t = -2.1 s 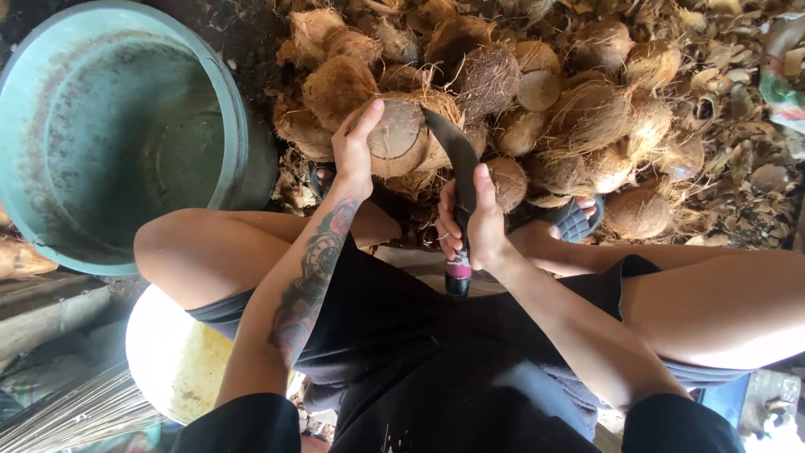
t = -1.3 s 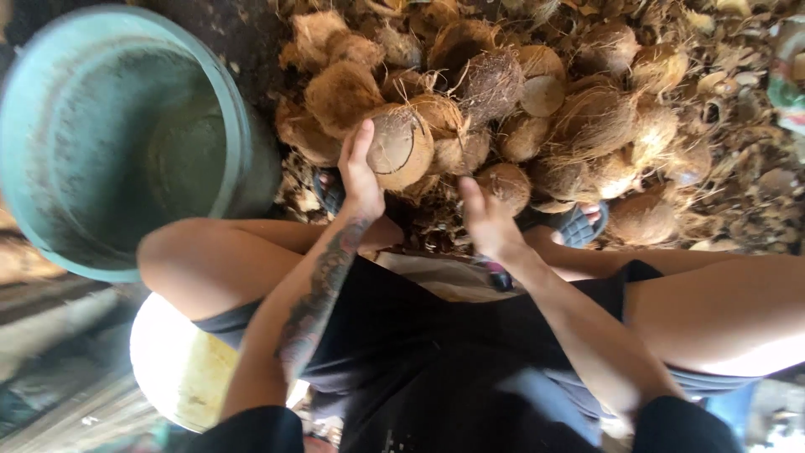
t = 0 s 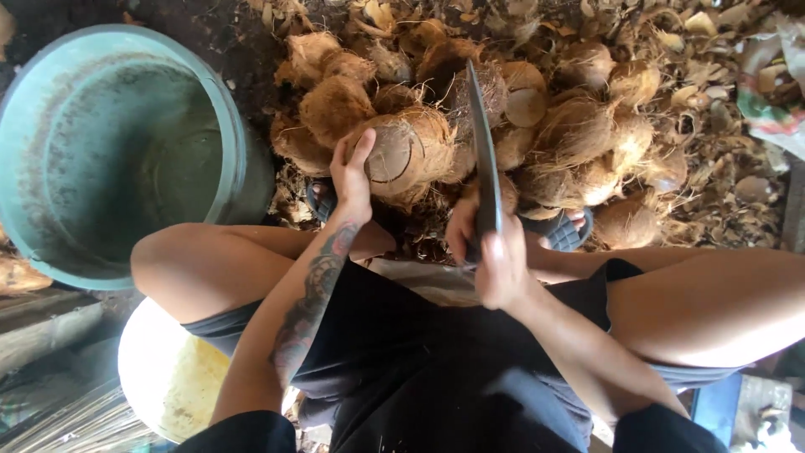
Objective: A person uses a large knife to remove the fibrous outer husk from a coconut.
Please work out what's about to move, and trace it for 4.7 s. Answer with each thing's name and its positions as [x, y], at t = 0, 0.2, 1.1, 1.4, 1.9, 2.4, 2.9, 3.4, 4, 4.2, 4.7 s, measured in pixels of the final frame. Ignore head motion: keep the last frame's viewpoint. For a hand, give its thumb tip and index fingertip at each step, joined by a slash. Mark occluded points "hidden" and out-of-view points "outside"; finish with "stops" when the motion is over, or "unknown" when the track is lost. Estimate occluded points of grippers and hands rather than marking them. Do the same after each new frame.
large curved knife with pink-banded handle: [487, 189] [507, 210] [465, 203] [444, 197] [491, 228] [456, 195] [448, 190] [468, 187] [442, 198] [445, 194] [437, 200]
left hand: [373, 130]/[364, 133] [380, 132]/[364, 130] [380, 125]/[355, 135] [395, 128]/[367, 132] [387, 129]/[364, 129] [386, 126]/[369, 127] [387, 130]/[375, 125] [385, 134]/[381, 134] [390, 132]/[384, 137] [395, 130]/[383, 131] [382, 124]/[382, 134]
right hand: [496, 238]/[457, 243] [521, 288]/[472, 263] [464, 210]/[455, 226] [442, 204]/[448, 224] [485, 294]/[467, 268] [456, 194]/[445, 219] [450, 197]/[446, 202] [490, 153]/[451, 198] [434, 204]/[439, 213] [448, 192]/[434, 230] [424, 204]/[437, 213]

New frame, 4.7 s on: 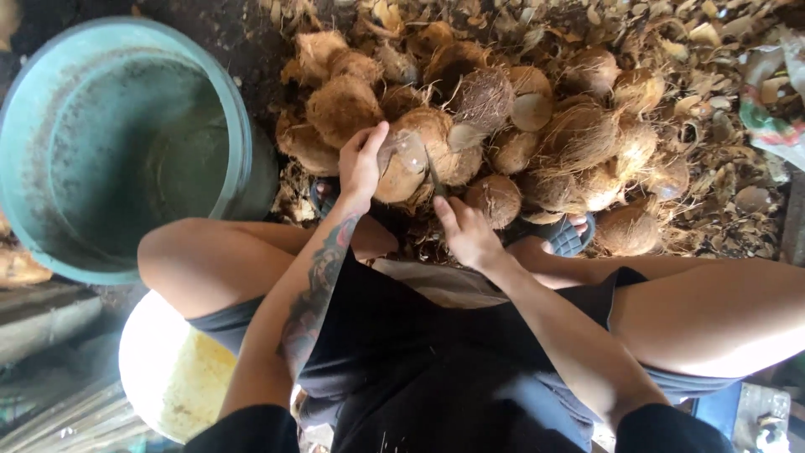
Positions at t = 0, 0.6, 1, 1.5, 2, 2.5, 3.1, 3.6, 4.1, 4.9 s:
large curved knife with pink-banded handle: [441, 199] [451, 194] [473, 189] [444, 193] [502, 206] [455, 185] [474, 217] [463, 183] [509, 196] [451, 203]
left hand: [388, 122]/[387, 132] [415, 161]/[367, 123] [384, 124]/[387, 133] [379, 116]/[381, 124] [383, 127]/[385, 132] [383, 124]/[381, 135] [390, 121]/[387, 117] [397, 128]/[394, 119] [384, 131]/[384, 118] [386, 136]/[376, 126]
right hand: [429, 203]/[441, 212] [451, 185]/[440, 223] [475, 191]/[455, 212] [438, 201]/[448, 204] [532, 259]/[472, 274] [464, 174]/[441, 211] [488, 295]/[459, 247] [460, 178]/[454, 207] [528, 261]/[475, 238] [450, 213]/[430, 187]

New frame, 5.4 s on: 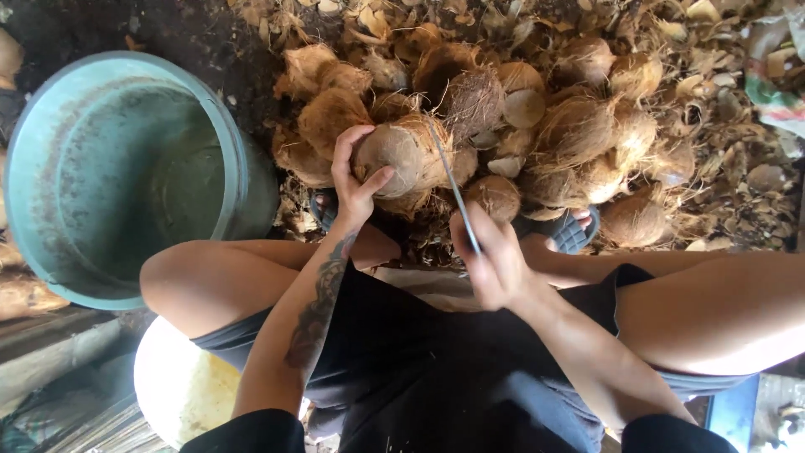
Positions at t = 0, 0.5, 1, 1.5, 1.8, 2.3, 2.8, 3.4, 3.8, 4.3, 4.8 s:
brown coconut with cracked shell: [387, 160] [383, 161] [379, 164] [381, 162] [382, 168] [380, 163] [375, 159] [366, 169] [370, 169] [364, 174] [368, 158]
large curved knife with pink-banded handle: [462, 211] [454, 197] [433, 200] [474, 221] [433, 201] [445, 204] [469, 223] [409, 206] [418, 194] [409, 207] [412, 201]
left hand: [394, 167]/[371, 128] [390, 164]/[373, 128] [391, 170]/[381, 130] [386, 164]/[372, 128] [393, 172]/[379, 131] [384, 160]/[371, 129] [361, 150]/[351, 150] [369, 139]/[365, 139] [373, 139]/[369, 138] [374, 130]/[370, 140] [347, 116]/[351, 140]
right hand: [481, 240]/[458, 245] [451, 199]/[450, 196] [431, 204]/[430, 219] [499, 253]/[442, 251] [426, 207]/[433, 212] [455, 178]/[422, 210] [478, 307]/[439, 240] [399, 218]/[414, 208] [420, 196]/[405, 215] [398, 220]/[412, 219] [417, 214]/[403, 173]

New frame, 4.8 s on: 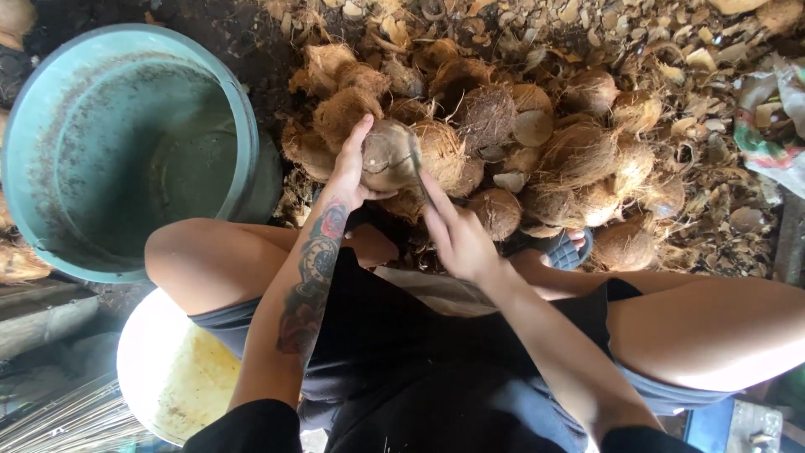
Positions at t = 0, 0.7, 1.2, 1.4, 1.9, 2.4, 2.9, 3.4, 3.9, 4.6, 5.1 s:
large curved knife with pink-banded handle: [429, 201] [436, 194] [459, 215] [440, 201] [459, 237] [466, 202] [466, 207] [455, 192] [434, 197] [438, 233] [450, 199]
left hand: [374, 112]/[369, 138] [384, 118]/[372, 138] [402, 122]/[381, 127] [380, 122]/[358, 132] [390, 112]/[394, 141] [385, 115]/[394, 142] [379, 117]/[385, 141] [382, 111]/[371, 143] [376, 114]/[376, 142] [373, 115]/[382, 140] [371, 118]/[377, 141]
right hand: [432, 214]/[423, 173] [432, 203]/[428, 169] [476, 188]/[447, 234] [429, 205]/[435, 191] [471, 316]/[467, 251] [491, 177]/[460, 231] [477, 253]/[475, 194] [453, 197]/[453, 158] [432, 203]/[427, 168] [447, 283]/[442, 236] [464, 170]/[444, 221]

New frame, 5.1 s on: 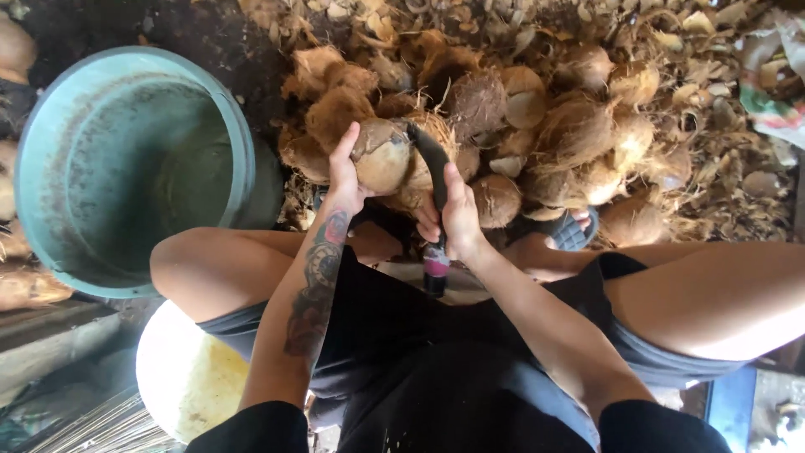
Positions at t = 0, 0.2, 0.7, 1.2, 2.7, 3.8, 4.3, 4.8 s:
large curved knife with pink-banded handle: [439, 191] [441, 200] [447, 197] [418, 191] [478, 185] [448, 185] [437, 193] [454, 228]
left hand: [356, 119]/[367, 141] [359, 118]/[367, 137] [351, 120]/[359, 139] [358, 129]/[360, 142] [362, 127]/[361, 129] [363, 140]/[374, 137] [355, 140]/[372, 140] [348, 145]/[362, 147]
right hand: [451, 161]/[435, 214] [455, 160]/[436, 213] [436, 212]/[435, 189] [413, 200]/[408, 182] [495, 232]/[483, 158] [455, 201]/[444, 152] [452, 174]/[439, 231] [455, 238]/[454, 189]

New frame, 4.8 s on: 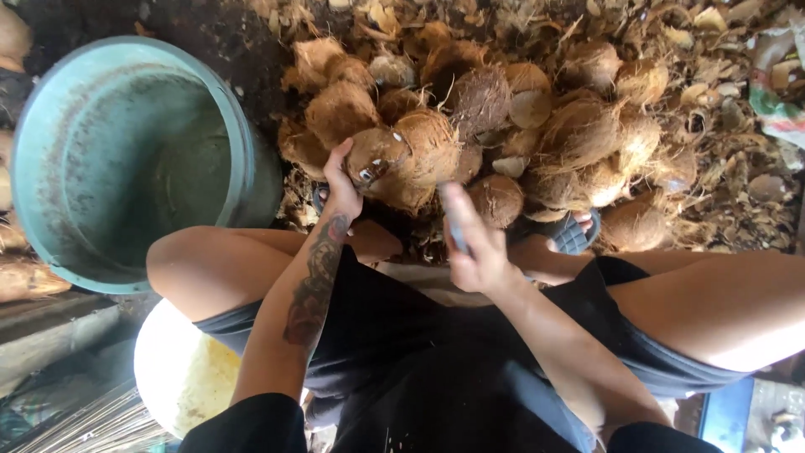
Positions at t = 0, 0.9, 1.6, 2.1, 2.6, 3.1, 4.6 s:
brown coconut with cracked shell: [376, 161] [383, 170] [384, 165] [377, 163] [386, 171] [388, 165] [373, 140]
large curved knife with pink-banded handle: [455, 229] [419, 200] [436, 209] [444, 206] [431, 205] [444, 203] [436, 197]
left hand: [349, 139]/[363, 140] [369, 136]/[377, 141] [381, 126]/[373, 150] [394, 148]/[381, 138] [408, 158]/[391, 138] [401, 143]/[387, 134] [341, 109]/[369, 114]
right hand: [456, 239]/[456, 189] [439, 160]/[408, 205] [444, 241]/[430, 187] [451, 236]/[440, 175] [434, 219]/[429, 178] [451, 174]/[435, 221] [437, 213]/[435, 173]

